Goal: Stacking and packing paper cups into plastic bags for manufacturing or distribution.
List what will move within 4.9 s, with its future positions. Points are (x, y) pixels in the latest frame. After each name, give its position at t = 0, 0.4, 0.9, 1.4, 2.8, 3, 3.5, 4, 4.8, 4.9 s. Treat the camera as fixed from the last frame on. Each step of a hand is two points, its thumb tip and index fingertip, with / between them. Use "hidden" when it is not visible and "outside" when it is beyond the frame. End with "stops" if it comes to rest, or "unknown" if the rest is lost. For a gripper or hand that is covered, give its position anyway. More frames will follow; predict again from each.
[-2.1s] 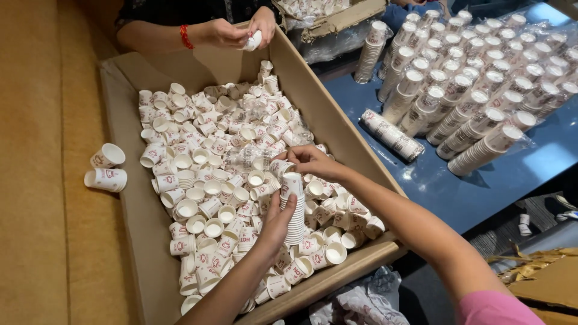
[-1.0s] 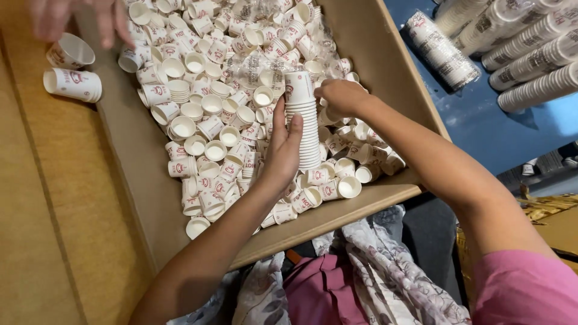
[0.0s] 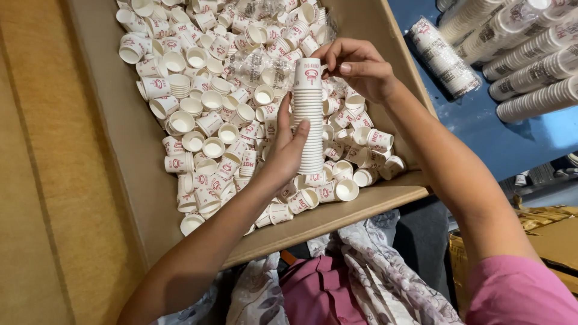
tall stack of white paper cups: (308, 116) (297, 110) (291, 111) (350, 127) outside stops
clear printed plastic sleeve: hidden hidden (318, 61) (432, 45) outside outside (574, 234) (532, 230) (541, 179) (534, 173)
left hand: (303, 118)/(290, 100) (308, 126)/(280, 85) (303, 119)/(270, 81) (342, 135)/(310, 86) outside outside outside outside/(574, 174) (558, 174)/(554, 165) (554, 170)/(555, 159)
right hand: (346, 69)/(335, 65) (339, 59)/(334, 50) (334, 78)/(332, 66) (489, 76)/(504, 57) outside outside outside outside outside outside

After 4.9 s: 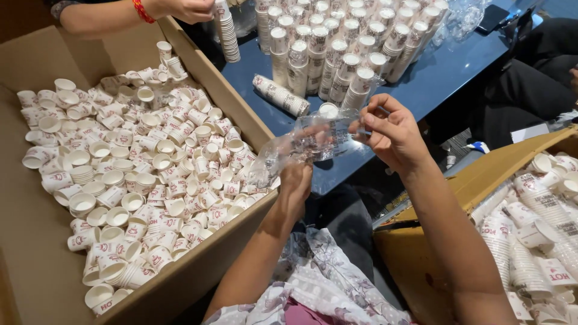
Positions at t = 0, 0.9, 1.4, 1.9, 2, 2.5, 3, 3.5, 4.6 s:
tall stack of white paper cups: (326, 117) (326, 117) (326, 132) (356, 161) (368, 177) (362, 219) (358, 244) (338, 237) (328, 260)
clear printed plastic sleeve: (307, 144) (318, 118) (326, 125) (358, 157) (370, 177) (361, 221) (357, 243) (344, 236) (330, 261)
left hand: (319, 137)/(322, 131) (317, 128)/(314, 114) (313, 142)/(312, 132) (329, 174)/(332, 168) (333, 179)/(334, 171) (342, 190)/(351, 169) (350, 183)/(363, 167) (350, 177)/(351, 170) (358, 203)/(346, 218)
right hand: (371, 118)/(372, 107) (356, 118)/(354, 105) (336, 147)/(334, 136) (355, 177)/(357, 174) (351, 187)/(351, 180) (369, 175)/(358, 177) (382, 169)/(372, 179) (401, 174)/(387, 176) (369, 162)/(367, 170)

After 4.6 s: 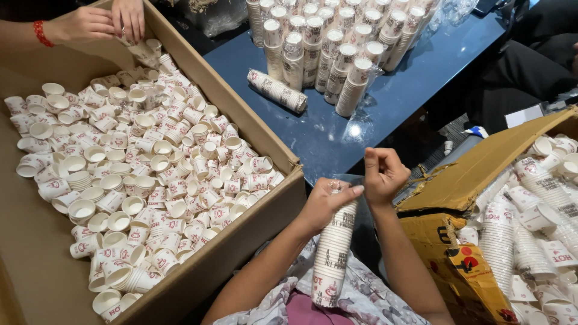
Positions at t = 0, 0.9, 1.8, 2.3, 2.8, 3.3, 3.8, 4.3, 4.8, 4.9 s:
tall stack of white paper cups: (334, 248) (331, 228) (340, 196) (396, 173) (374, 91) (371, 88) (349, 96) stops
clear printed plastic sleeve: (335, 250) (331, 231) (343, 199) (398, 176) (375, 89) (372, 86) (347, 96) stops
left hand: (360, 190)/(349, 206) (332, 163)/(328, 157) (297, 143)/(312, 155) (329, 153)/(340, 157) (290, 151)/(298, 154) (200, 168)/(209, 172) (176, 174)/(179, 174) (232, 218)/(225, 211) (217, 222)/(214, 208) (216, 220)/(213, 208)
right hand: (369, 148)/(368, 156) (348, 165)/(341, 185) (315, 181)/(330, 158) (359, 147)/(391, 131) (353, 123)/(373, 117) (348, 118)/(371, 112) (315, 154)/(319, 139) (184, 113)/(191, 108) (173, 117)/(187, 109) (175, 127)/(182, 132)

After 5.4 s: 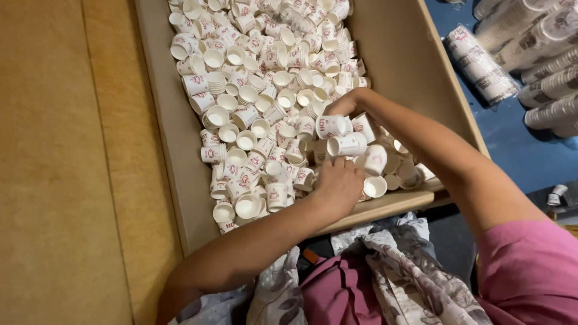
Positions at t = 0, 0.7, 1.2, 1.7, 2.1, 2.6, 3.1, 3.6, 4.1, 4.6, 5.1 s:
short stack of white paper cups: hidden hidden (321, 119) (304, 95) (306, 90) (320, 92) (319, 89) (318, 87) (341, 105) (346, 108) (338, 107)
handful of white paper cups: hidden (352, 90) (340, 94) (336, 102) (374, 58) (363, 73) (351, 117) (370, 104) (399, 73) (356, 100) hidden
left hand: (351, 189)/(352, 174) (333, 121)/(331, 115) (309, 115)/(306, 108) (301, 104)/(295, 99) (297, 98)/(294, 92) (308, 95)/(307, 80) (312, 97)/(306, 79) (308, 90)/(300, 70) (331, 106)/(333, 93) (330, 105)/(333, 93) (337, 111)/(324, 108)
right hand: (325, 133)/(322, 138) (354, 90)/(337, 83) (329, 128)/(325, 105) (318, 129)/(324, 114) (355, 77)/(365, 65) (342, 96)/(344, 72) (331, 132)/(337, 57) (353, 100)/(341, 81) (396, 50)/(385, 57) (363, 86)/(336, 88) (359, 71)/(328, 72)

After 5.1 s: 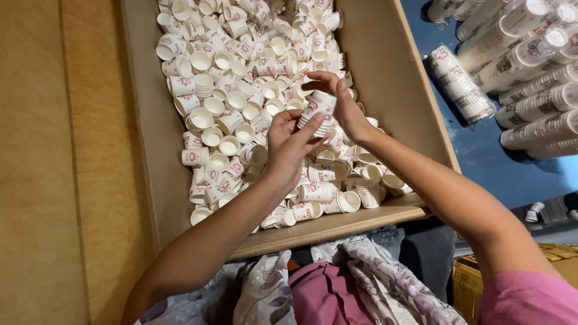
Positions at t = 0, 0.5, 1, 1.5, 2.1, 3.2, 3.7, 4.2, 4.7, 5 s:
short stack of white paper cups: (317, 113) (317, 119) (319, 119) (323, 112) (322, 107) (312, 121) (300, 108) (313, 114) (316, 118) (314, 122)
small bunch of nested paper cups: hidden hidden hidden (341, 77) (340, 90) (314, 96) hidden hidden hidden hidden
few nested white paper cups: hidden hidden hidden hidden hidden hidden hidden (339, 67) (368, 40) (328, 78)
left hand: (316, 116)/(304, 113) (316, 117)/(310, 114) (317, 118)/(312, 114) (324, 111)/(312, 99) (326, 113)/(317, 91) (311, 106)/(318, 118) (290, 95)/(295, 97) (308, 101)/(319, 109) (312, 103)/(321, 112) (315, 106)/(322, 113)
right hand: (339, 79)/(309, 78) (312, 142)/(301, 131) (307, 128)/(298, 119) (358, 77)/(332, 49) (345, 105)/(326, 75) (314, 91)/(313, 75) (331, 144)/(319, 123) (337, 77)/(335, 53) (383, 33)/(382, 12) (339, 79)/(329, 53)

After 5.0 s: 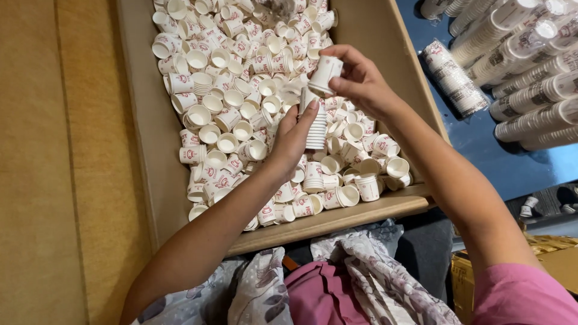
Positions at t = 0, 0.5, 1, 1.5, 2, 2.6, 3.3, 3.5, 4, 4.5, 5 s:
short stack of white paper cups: (313, 119) (301, 112) (308, 120) (311, 129) (308, 109) (313, 116) (307, 119) (309, 120) (304, 119) (307, 127) (312, 121)
few nested white paper cups: (326, 75) (299, 88) hidden hidden hidden hidden hidden hidden hidden hidden hidden
white paper cup with red print: hidden hidden hidden hidden hidden (329, 59) (309, 91) (313, 93) (308, 93) (311, 101) hidden
white paper cup with red print: hidden hidden hidden hidden hidden hidden hidden hidden (322, 71) (326, 75) (318, 99)
left hand: (314, 103)/(321, 110) (296, 95)/(303, 93) (305, 104)/(313, 105) (312, 110)/(315, 104) (301, 99)/(312, 101) (310, 106)/(317, 102) (312, 110)/(308, 101) (314, 113)/(310, 103) (309, 112)/(303, 99) (314, 116)/(299, 102) (318, 123)/(307, 96)
right hand: (337, 75)/(326, 50) (322, 92)/(313, 79) (326, 118)/(330, 109) (314, 99)/(307, 91) (314, 148)/(311, 137) (325, 69)/(328, 43) (320, 139)/(316, 126) (320, 168)/(310, 162) (320, 88)/(312, 77) (338, 84)/(329, 64) (331, 94)/(320, 61)

